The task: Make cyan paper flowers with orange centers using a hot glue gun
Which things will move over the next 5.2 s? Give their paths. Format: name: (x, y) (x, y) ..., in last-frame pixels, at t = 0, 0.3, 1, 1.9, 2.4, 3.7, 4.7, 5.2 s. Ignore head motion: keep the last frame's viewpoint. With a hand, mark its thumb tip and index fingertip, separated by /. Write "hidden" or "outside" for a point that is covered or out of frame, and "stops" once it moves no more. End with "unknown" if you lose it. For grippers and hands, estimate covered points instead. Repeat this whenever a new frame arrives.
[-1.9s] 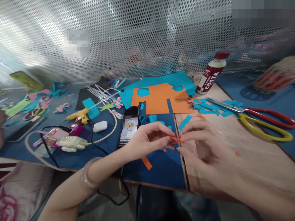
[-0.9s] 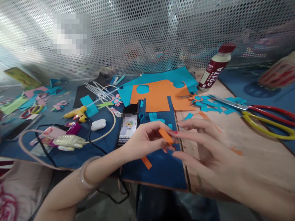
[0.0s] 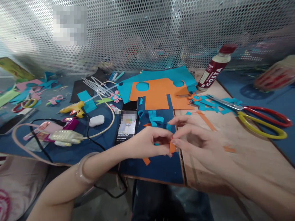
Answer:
orange paper loop: (172, 147) (174, 136) (172, 137) (172, 139) (178, 140) (169, 163) hidden hidden
orange paper loop: (146, 160) (146, 160) (146, 160) (146, 160) (146, 160) (142, 176) (164, 188) (167, 194)
left hand: (173, 151)/(175, 150) (178, 144)/(179, 137) (177, 145)/(175, 141) (180, 156)/(181, 135) (167, 157)/(162, 134) (144, 171)/(152, 163) (171, 182)/(166, 155) (166, 178)/(163, 153)
right hand: (172, 138)/(175, 142) (178, 131)/(181, 135) (178, 132)/(179, 139) (180, 134)/(181, 141) (190, 132)/(187, 139) (162, 170)/(158, 164) (179, 183)/(170, 182) (172, 174)/(167, 169)

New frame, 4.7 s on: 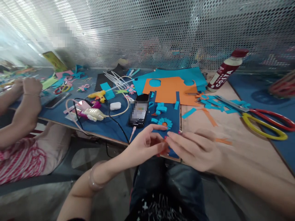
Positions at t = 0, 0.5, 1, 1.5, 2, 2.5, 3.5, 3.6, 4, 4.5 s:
orange paper loop: (165, 142) (166, 142) (171, 153) (176, 131) (172, 132) (167, 143) (154, 131) (154, 130) (155, 129) (159, 133)
left hand: (170, 142)/(168, 131) (167, 144)/(167, 120) (161, 155)/(150, 130) (158, 130)/(162, 129) (160, 132)/(165, 131) (164, 161)/(167, 142) (154, 130)/(155, 126) stops
right hand: (175, 145)/(169, 146) (171, 139)/(168, 136) unknown

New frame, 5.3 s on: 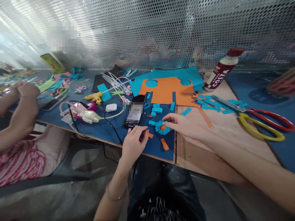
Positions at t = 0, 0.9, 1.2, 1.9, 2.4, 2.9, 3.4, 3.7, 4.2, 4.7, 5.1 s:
cyan paper loop: (157, 110) (157, 110) (157, 110) (157, 110) (157, 110) (157, 110) (157, 110) (157, 110) (177, 119) (174, 121) (174, 120)
left hand: (147, 131)/(148, 128) (148, 127)/(149, 120) (154, 126)/(156, 122) (157, 127)/(162, 124) (156, 128)/(160, 124) (156, 128)/(161, 125) (156, 128)/(160, 123) (159, 130)/(161, 124) (166, 128)/(161, 125) (162, 124)/(161, 127) (160, 122)/(160, 125)
right hand: (163, 123)/(162, 121) (164, 122)/(164, 120) (167, 123)/(166, 122) (167, 123)/(166, 119) (166, 125)/(165, 121) (166, 124)/(164, 122) (167, 117)/(165, 114) (160, 112)/(161, 110) (184, 119)/(178, 119) (180, 119)/(172, 120) (180, 118)/(173, 119)

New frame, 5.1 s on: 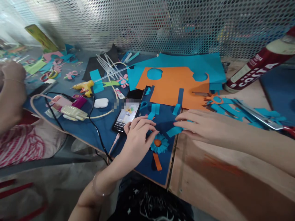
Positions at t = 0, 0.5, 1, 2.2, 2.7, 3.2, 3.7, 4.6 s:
cyan paper loop: (174, 131) (172, 136) stops
cyan paper loop: hidden hidden hidden (161, 122) (159, 129) stops
cyan paper loop: (155, 109) (155, 109) (155, 109) (155, 109) (155, 109) (155, 109) (155, 109) (146, 121)
left hand: (156, 131)/(155, 134) (156, 130)/(156, 133) (151, 133)/(154, 134) (154, 148)/(156, 145) (156, 149)/(157, 145) (156, 148)/(156, 144) (147, 146)/(152, 139) (135, 128)/(133, 112)
right hand: (183, 130)/(173, 128) (179, 133)/(173, 132) (179, 130)/(172, 123) (158, 117)/(161, 115) (157, 125)/(159, 122) (156, 127)/(159, 123) (157, 106)/(159, 106) (143, 117)/(142, 115)

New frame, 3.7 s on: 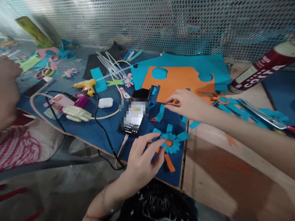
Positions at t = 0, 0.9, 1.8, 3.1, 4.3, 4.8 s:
cyan paper loop: (162, 109) (159, 121) (160, 143) hidden (187, 192) (156, 141)
left hand: (160, 147)/(166, 140) (147, 129)/(145, 113) (156, 149)/(154, 142) unknown
right hand: (166, 106)/(167, 106) (157, 118)/(155, 115) (171, 142)/(164, 135) outside/(176, 213) (190, 196)/(186, 195) (178, 150)/(176, 135)

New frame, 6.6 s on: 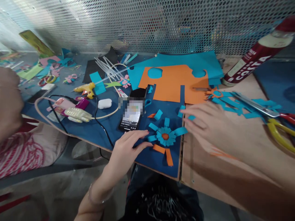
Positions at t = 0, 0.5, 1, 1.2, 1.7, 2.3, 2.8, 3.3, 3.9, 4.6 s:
cyan paper loop: (182, 111) (182, 111) (187, 145) (183, 146) (180, 143) (180, 142) (177, 142) (181, 146) stops
left hand: (151, 142)/(151, 135) (152, 145)/(153, 138) (164, 148)/(166, 139) (163, 146)/(165, 140) (168, 145)/(165, 142) (164, 143)/(166, 144) (164, 144)/(166, 144) (163, 145)/(164, 143) (154, 137)/(156, 131) (165, 147)/(166, 143)
right hand: (185, 121)/(177, 115) (187, 109)/(182, 109) (192, 152)/(181, 147) (191, 152)/(179, 146) (197, 153)/(186, 155) (198, 149)/(186, 138) (189, 150)/(180, 138) (206, 145)/(196, 141) (179, 126)/(176, 120) (182, 132)/(177, 128)

